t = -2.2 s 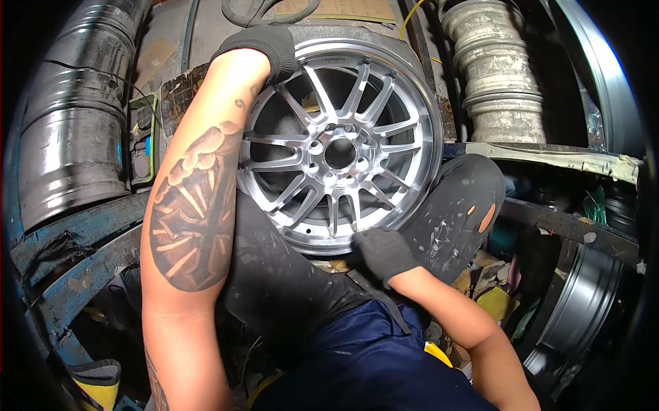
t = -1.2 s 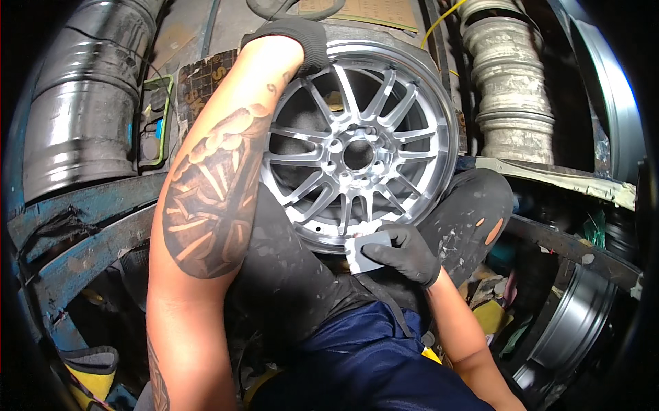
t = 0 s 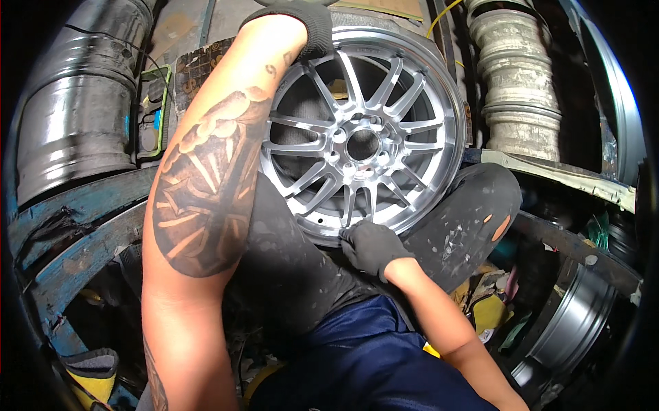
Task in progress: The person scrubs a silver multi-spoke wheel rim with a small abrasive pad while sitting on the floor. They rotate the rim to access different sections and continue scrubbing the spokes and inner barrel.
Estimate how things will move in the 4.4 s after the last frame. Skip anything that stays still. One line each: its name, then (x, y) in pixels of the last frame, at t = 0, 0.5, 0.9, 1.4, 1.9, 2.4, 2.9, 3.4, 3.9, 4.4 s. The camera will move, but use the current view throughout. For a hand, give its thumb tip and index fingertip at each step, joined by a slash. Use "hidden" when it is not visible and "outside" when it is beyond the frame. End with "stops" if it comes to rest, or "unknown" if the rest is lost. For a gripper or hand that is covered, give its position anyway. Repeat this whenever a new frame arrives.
silver multi-spoke wheel rim: (362, 145) (357, 145) (361, 145) (360, 144) (358, 145) (362, 145) (360, 145) (358, 144) (362, 131) (360, 126)
small grey abrasive pad: (345, 234) hidden hidden hidden hidden hidden (318, 234) (409, 192) (395, 176) (394, 135)
left hand: (321, 41)/(308, 35) (318, 40)/(298, 34) (326, 41)/(305, 34) (325, 44)/(309, 36) (324, 43)/(312, 39) (316, 44)/(306, 32) (316, 41)/(310, 34) (312, 43)/(308, 34) (317, 26)/(313, 19) (305, 114)/(302, 102)
right hand: (347, 244)/(351, 241) (359, 245)/(359, 241) (369, 240)/(372, 238) (360, 245)/(363, 240) (382, 240)/(385, 238) (340, 247)/(345, 248) (332, 248)/(331, 245) (404, 179)/(391, 172) (395, 154)/(377, 157) (409, 117)/(390, 113)

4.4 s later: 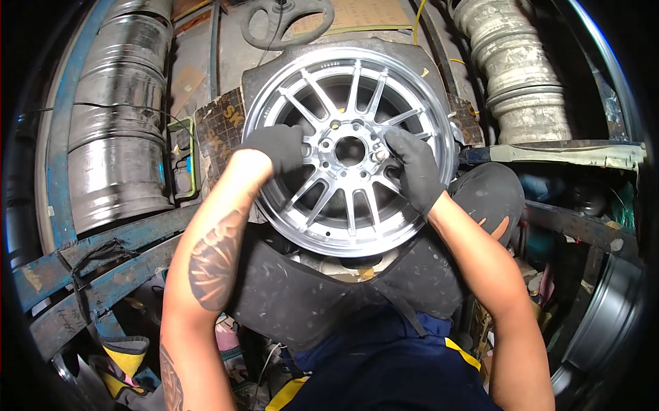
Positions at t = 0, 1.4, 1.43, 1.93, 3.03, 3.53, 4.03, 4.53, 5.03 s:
silver multi-spoke wheel rim: (349, 151) (350, 171) stops
small grey abrasive pad: (381, 154) (346, 220) (350, 227) (347, 262) (314, 251) (306, 247) (310, 251) (309, 252) (306, 247)
left hand: (300, 150)/(299, 138) (291, 100)/(290, 79) (291, 100)/(292, 81) (295, 97)/(298, 86) (295, 99)/(299, 84) (292, 97)/(297, 85) (290, 101)/(298, 82) (292, 103)/(298, 81) (299, 98)/(296, 81)
right hand: (390, 134)/(374, 134) (360, 238)/(345, 197) (361, 248)/(347, 210) (357, 274)/(345, 256) (336, 268)/(332, 262) (321, 262)/(318, 258) (325, 265)/(318, 256) (322, 266)/(322, 263) (317, 262)/(320, 260)

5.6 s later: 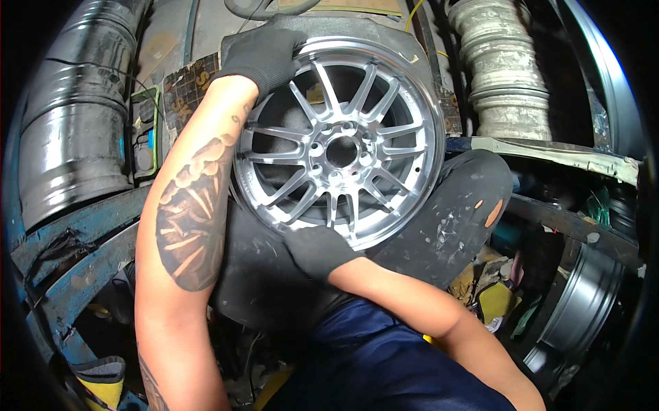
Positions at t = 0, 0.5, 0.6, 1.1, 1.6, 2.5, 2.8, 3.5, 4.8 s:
small grey abrasive pad: (284, 229) (302, 240) (337, 241) (325, 241) (314, 241) (356, 240) (351, 248) (354, 242) (333, 244)
right hand: (301, 248)/(299, 240) (316, 256)/(316, 250) (332, 256)/(332, 251) (319, 259)/(321, 255) (320, 261)/(317, 248) (358, 254)/(353, 240) (360, 247)/(360, 243) (353, 254)/(358, 246) (338, 257)/(334, 244)

